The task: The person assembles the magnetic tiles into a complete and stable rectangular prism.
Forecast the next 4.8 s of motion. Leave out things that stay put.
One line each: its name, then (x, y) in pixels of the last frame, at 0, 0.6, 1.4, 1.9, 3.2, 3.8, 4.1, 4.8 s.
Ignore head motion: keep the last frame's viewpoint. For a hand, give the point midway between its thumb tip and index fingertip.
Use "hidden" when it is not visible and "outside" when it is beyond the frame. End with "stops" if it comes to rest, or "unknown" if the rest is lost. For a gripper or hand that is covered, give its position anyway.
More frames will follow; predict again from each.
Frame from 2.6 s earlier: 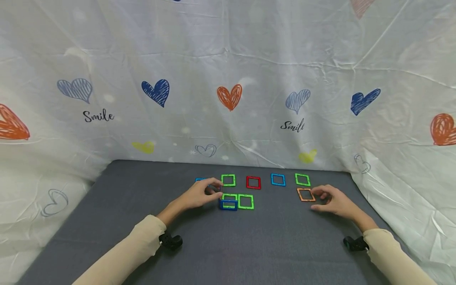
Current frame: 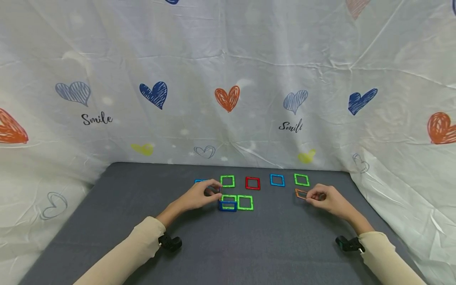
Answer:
orange and dark blue square magnetic tile: (303, 195) (294, 194) (287, 192) (282, 192) (256, 206) (248, 208) stops
right hand: (306, 200) (299, 195) (293, 190) (287, 191) (261, 204) (252, 205) stops

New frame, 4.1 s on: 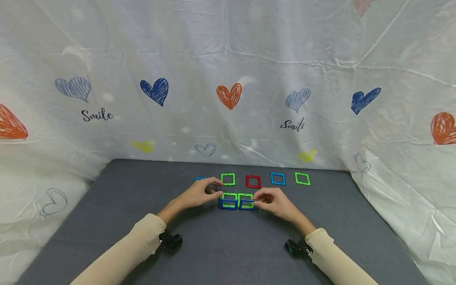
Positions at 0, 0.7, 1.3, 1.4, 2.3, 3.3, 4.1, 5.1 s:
left hand: (222, 190) (222, 190) (222, 190) (222, 190) (222, 190) (217, 192) (215, 203) (218, 198)

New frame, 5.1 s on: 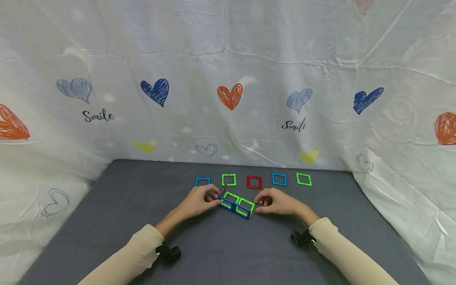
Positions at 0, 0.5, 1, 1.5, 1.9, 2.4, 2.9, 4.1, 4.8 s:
orange and dark blue square magnetic tile: (242, 211) (233, 215) (226, 214) (226, 213) (226, 213) (225, 212) (223, 203) (234, 195) (239, 192)
magnetic tile assembly with green base: (237, 204) (236, 207) (234, 207) (234, 207) (234, 207) (234, 208) (234, 208) (242, 205) (247, 202)
left hand: (219, 199) (220, 194) (222, 191) (218, 208) (224, 214) (223, 214) (217, 207) (227, 195) (233, 192)
right hand: (254, 209) (252, 221) (247, 226) (245, 197) (237, 190) (239, 193) (250, 204) (259, 217) (263, 214)

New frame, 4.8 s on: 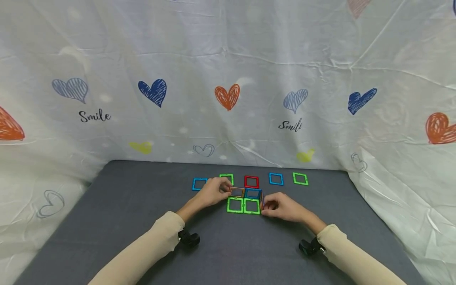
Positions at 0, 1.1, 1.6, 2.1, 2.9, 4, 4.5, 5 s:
light blue square magnetic tile: (199, 184) (199, 184) (200, 184) (200, 184) (198, 186) (195, 193) (202, 195) (208, 198)
left hand: (230, 192) (194, 190) (198, 187) (195, 190) (192, 190) (189, 190) (195, 191) (203, 195)

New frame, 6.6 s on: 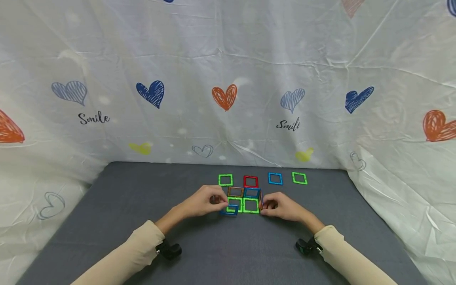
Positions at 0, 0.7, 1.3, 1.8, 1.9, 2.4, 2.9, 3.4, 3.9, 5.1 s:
light blue square magnetic tile: (229, 210) (238, 211) (244, 211) (250, 212) stops
left hand: (226, 207) (235, 208) (241, 208) (248, 208) (249, 207) (248, 208) (245, 209) (246, 209) (246, 209) (226, 205)

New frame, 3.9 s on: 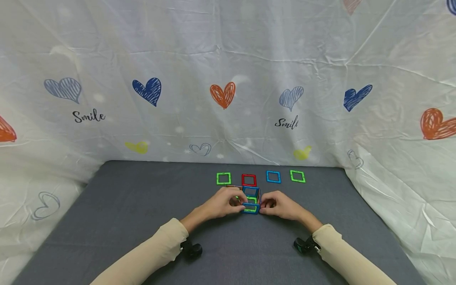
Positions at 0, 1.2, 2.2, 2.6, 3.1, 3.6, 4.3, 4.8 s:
left hand: (245, 208) (224, 204) (204, 190) (212, 184) (219, 181) (220, 181) (218, 183) (210, 182)

